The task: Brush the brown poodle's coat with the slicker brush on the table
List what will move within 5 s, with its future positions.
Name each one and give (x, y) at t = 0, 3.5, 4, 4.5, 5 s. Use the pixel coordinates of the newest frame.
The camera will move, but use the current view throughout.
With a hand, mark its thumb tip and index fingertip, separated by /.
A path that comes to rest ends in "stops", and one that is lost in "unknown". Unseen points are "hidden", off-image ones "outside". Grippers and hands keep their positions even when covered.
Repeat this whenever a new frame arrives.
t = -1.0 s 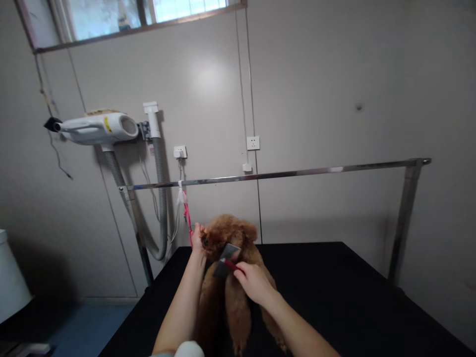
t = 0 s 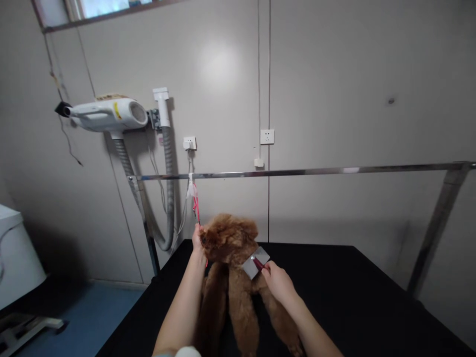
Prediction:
slicker brush with red handle: (257, 264) (255, 222) (270, 221) (258, 254) (275, 222)
brown poodle: (235, 272) (252, 260) (254, 263) (254, 264) (253, 268)
left hand: (199, 220)/(202, 230) (245, 196)/(247, 206) (256, 211)/(256, 217) (252, 207)/(251, 216) (251, 207)/(250, 218)
right hand: (258, 263)/(256, 263) (257, 227)/(255, 225) (275, 223)/(274, 219) (267, 244)/(267, 241) (279, 228)/(280, 227)

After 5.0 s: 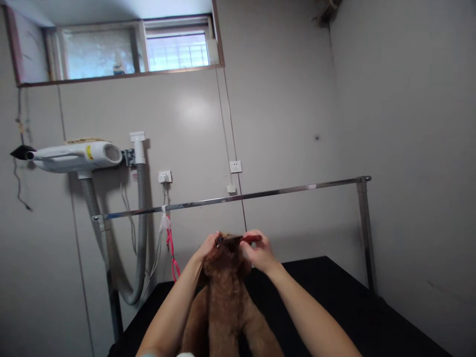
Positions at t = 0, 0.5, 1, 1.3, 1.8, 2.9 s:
slicker brush with red handle: (239, 240) (224, 273) (223, 328) (228, 279) hidden (238, 271)
brown poodle: (227, 293) (223, 302) (227, 296) (222, 291) (224, 291) (229, 300)
left hand: (222, 231)/(222, 241) (219, 233)/(219, 245) (221, 233)/(222, 244) (223, 230)/(224, 241) (231, 234)/(229, 247) (238, 240)/(233, 253)
right hand: (242, 244)/(244, 243) (223, 300)/(222, 301) (222, 325)/(217, 322) (222, 300)/(219, 297) unknown

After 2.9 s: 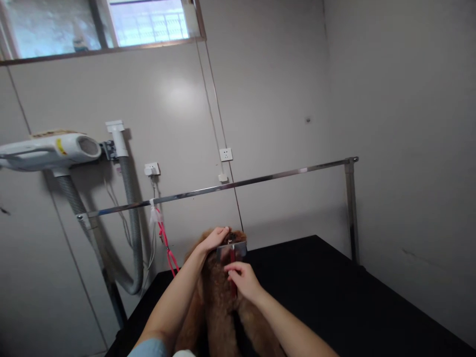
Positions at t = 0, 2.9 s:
slicker brush with red handle: (232, 257) (208, 294)
right hand: (227, 291)/(220, 288) (203, 299)/(197, 301)

